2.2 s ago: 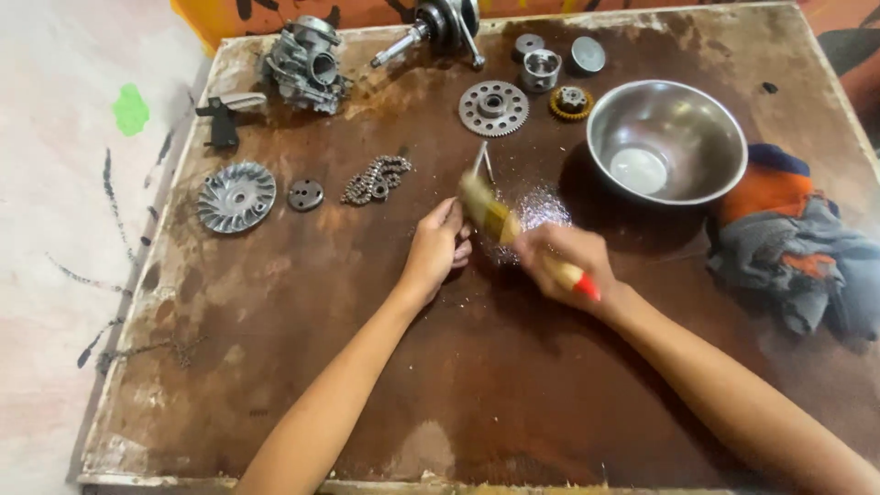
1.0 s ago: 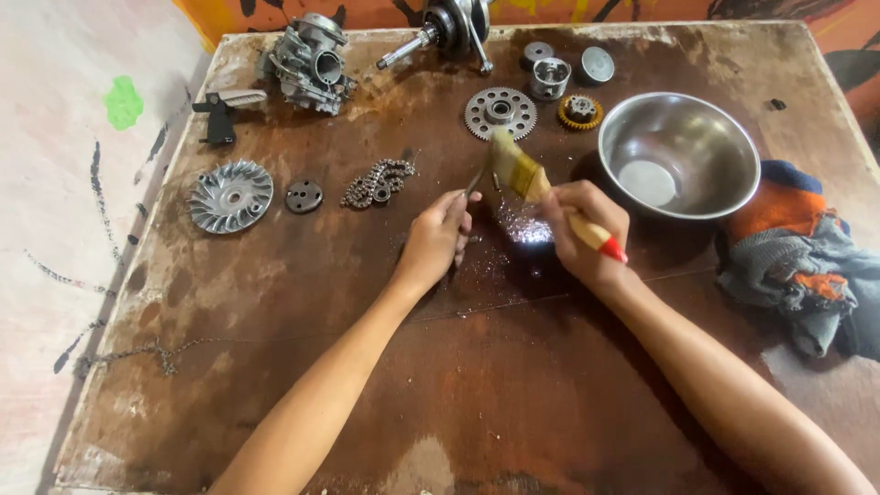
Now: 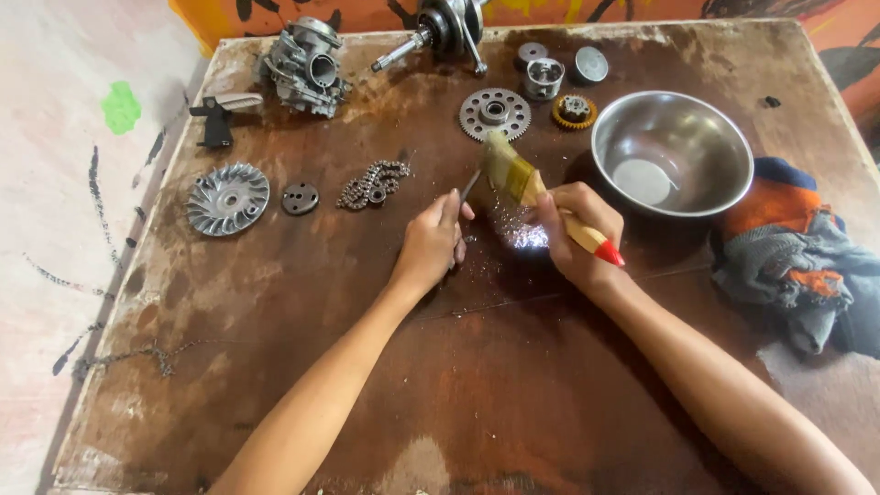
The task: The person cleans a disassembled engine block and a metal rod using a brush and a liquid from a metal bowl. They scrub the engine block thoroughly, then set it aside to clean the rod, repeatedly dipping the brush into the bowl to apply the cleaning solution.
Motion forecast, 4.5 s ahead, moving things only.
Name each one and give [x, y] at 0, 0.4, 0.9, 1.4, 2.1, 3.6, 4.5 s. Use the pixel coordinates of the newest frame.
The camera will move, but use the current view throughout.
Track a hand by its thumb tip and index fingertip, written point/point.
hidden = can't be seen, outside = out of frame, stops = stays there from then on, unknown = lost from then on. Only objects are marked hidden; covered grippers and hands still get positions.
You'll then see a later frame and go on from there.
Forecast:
wooden paintbrush with red tip: [549, 202] [528, 244] [526, 245] [523, 249] [533, 221] [540, 220] [523, 238]
left hand: [457, 199]/[468, 210] [464, 210]/[472, 197] [457, 201]/[466, 213] [460, 204]/[466, 213] [452, 200]/[465, 195] [451, 197]/[467, 208] [460, 209]/[459, 192]
right hand: [536, 211]/[543, 219] [531, 226]/[542, 234] [525, 228]/[537, 235] [525, 234]/[534, 234] [522, 232]/[533, 239] [535, 223]/[543, 230] [525, 232]/[525, 231]

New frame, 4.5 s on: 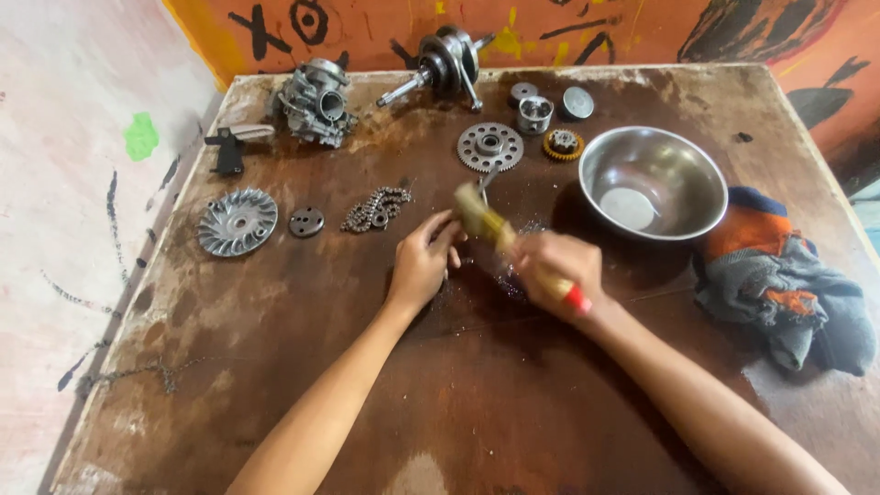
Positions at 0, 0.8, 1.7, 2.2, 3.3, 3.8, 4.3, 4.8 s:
long thin metal rod: [466, 206] [468, 206] [442, 207] [405, 203] [462, 215] stops
left hand: [457, 227]/[456, 212] [450, 219]/[465, 236] [440, 214]/[443, 210] [403, 198]/[423, 198] [457, 222]/[458, 206] [457, 220]/[455, 227] [447, 210]/[453, 213] [451, 221]/[449, 220]
right hand: [518, 248]/[518, 247] [516, 244]/[521, 250] [523, 242]/[530, 249] [519, 250]/[531, 257] [516, 252]/[521, 253] [518, 256]/[527, 264] [514, 255]/[522, 251] [502, 257]/[517, 249]

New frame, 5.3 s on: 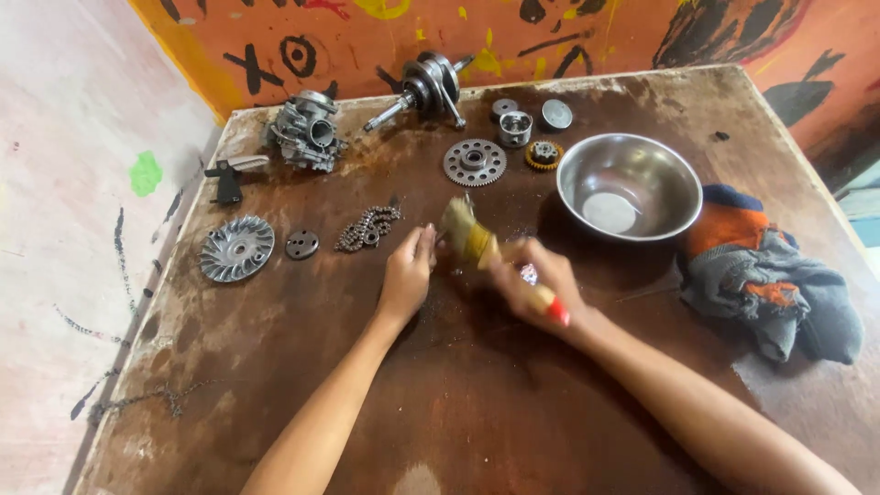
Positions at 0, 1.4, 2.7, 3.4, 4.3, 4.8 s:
wooden paintbrush with red tip: [500, 263] [501, 280] [501, 283] [508, 261] [501, 274] [500, 274]
left hand: [430, 231]/[439, 247] [432, 234]/[437, 244] [431, 231]/[436, 223] [436, 234]/[442, 241] [442, 239]/[445, 234] [442, 241]/[440, 232]

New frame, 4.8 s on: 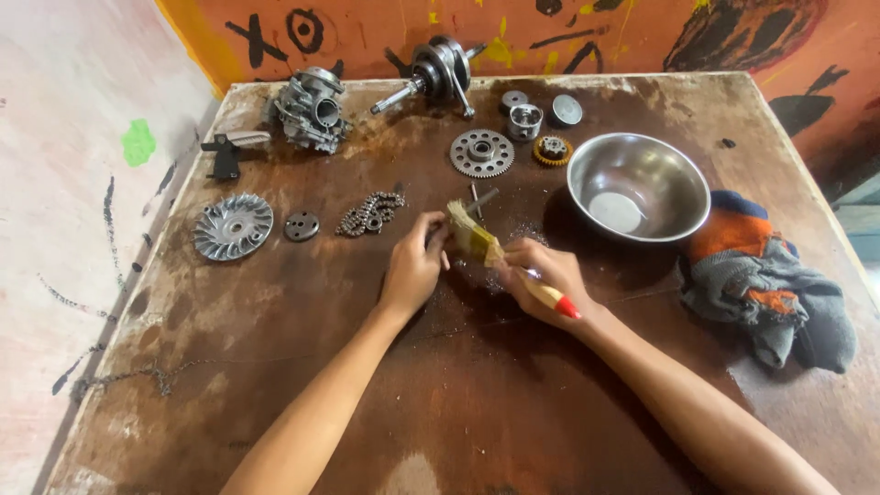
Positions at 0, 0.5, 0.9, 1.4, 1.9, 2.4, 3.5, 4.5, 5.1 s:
wooden paintbrush with red tip: [507, 263] [507, 263] [518, 247] [519, 248] [697, 166] [658, 148] [496, 261] [506, 242] [498, 256]
long thin metal rod: [462, 213] [465, 210] [459, 217] [464, 213] [489, 226] [469, 207] [451, 202] [447, 206] [455, 198]
left hand: [449, 226]/[446, 216] [449, 225]/[447, 218] [448, 219]/[448, 231] [440, 216]/[450, 240] [471, 227]/[468, 257] [444, 215]/[461, 235] [443, 221]/[447, 219] [446, 216]/[445, 211] [433, 211]/[445, 212]
right hand: [510, 250]/[519, 255] [508, 249]/[517, 249] [510, 248]/[517, 247] [508, 249]/[517, 244] [685, 147]/[705, 159] [638, 141]/[648, 149] [493, 262]/[499, 260] [497, 235]/[513, 246] [496, 249]/[504, 251]

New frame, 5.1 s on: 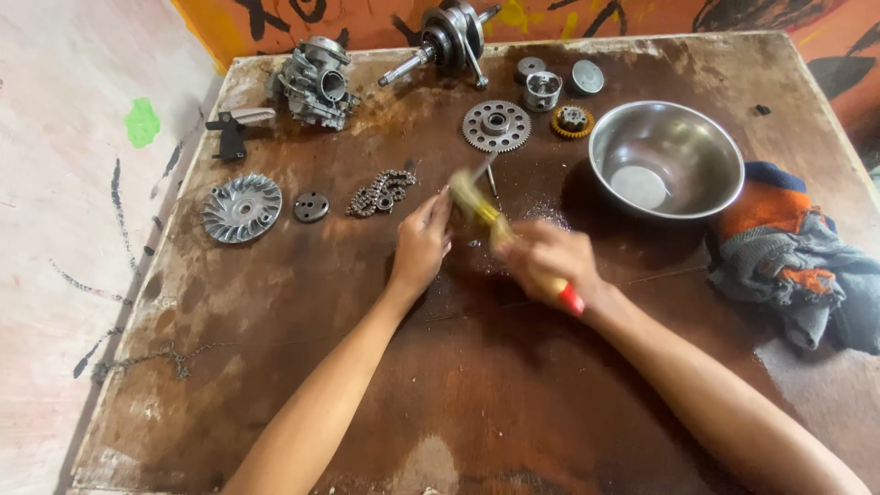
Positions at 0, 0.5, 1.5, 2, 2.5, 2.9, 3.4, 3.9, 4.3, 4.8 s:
wooden paintbrush with red tip: [512, 243] [524, 230] [520, 226] [524, 226] [524, 218] [513, 245] [506, 245] [524, 224] [515, 250] [512, 251]
long thin metal rod: [467, 183] [464, 195] [455, 190] [454, 195] [458, 187] [474, 182] [466, 185] [455, 192] [472, 179] [473, 184]
left hand: [444, 196]/[457, 197] [452, 199]/[461, 211] [450, 197]/[456, 205] [439, 192]/[450, 223] [447, 193]/[457, 214] [454, 200]/[455, 197] [437, 193]/[449, 211] [436, 191]/[446, 228] [449, 198]/[463, 190] [451, 206]/[452, 202]
right hand: [510, 236]/[518, 238] [518, 219]/[526, 219] [514, 230]/[524, 231] [513, 237]/[519, 233] [510, 231]/[518, 214] [515, 233]/[531, 225] [512, 234]/[513, 237] [516, 222]/[523, 225] [521, 249]/[516, 249] [514, 242]/[520, 239]

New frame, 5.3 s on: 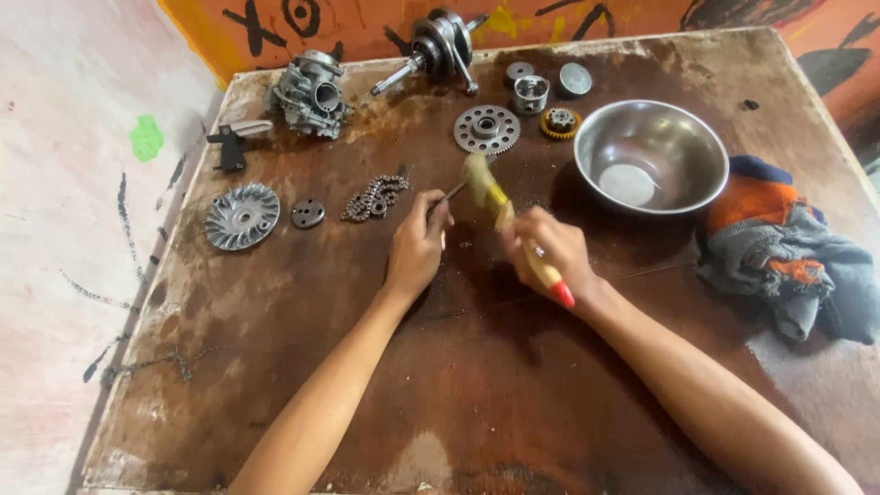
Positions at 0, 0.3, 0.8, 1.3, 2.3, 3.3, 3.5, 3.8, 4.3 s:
wooden paintbrush with red tip: [516, 231] [502, 244] [517, 224] [519, 223] [508, 235] [505, 252] [505, 255] [506, 253] [507, 243]
long thin metal rod: [452, 193] [462, 185] [453, 188] [453, 190] [458, 187] [465, 183] [464, 180] [464, 178] [468, 185]
left hand: [444, 203]/[445, 200] [439, 214]/[438, 194] [445, 202]/[442, 194] [447, 206]/[446, 197] [437, 199]/[446, 221] [439, 202]/[455, 210] [448, 209]/[458, 205] [445, 210]/[446, 195] [444, 203]/[447, 189]
right hand: [512, 221]/[520, 226] [499, 242]/[506, 240] [511, 226]/[519, 224] [508, 236]/[515, 232] [497, 243]/[508, 246] [494, 268]/[501, 272] [509, 248]/[512, 242] [497, 253]/[505, 257] [496, 245]/[504, 244]

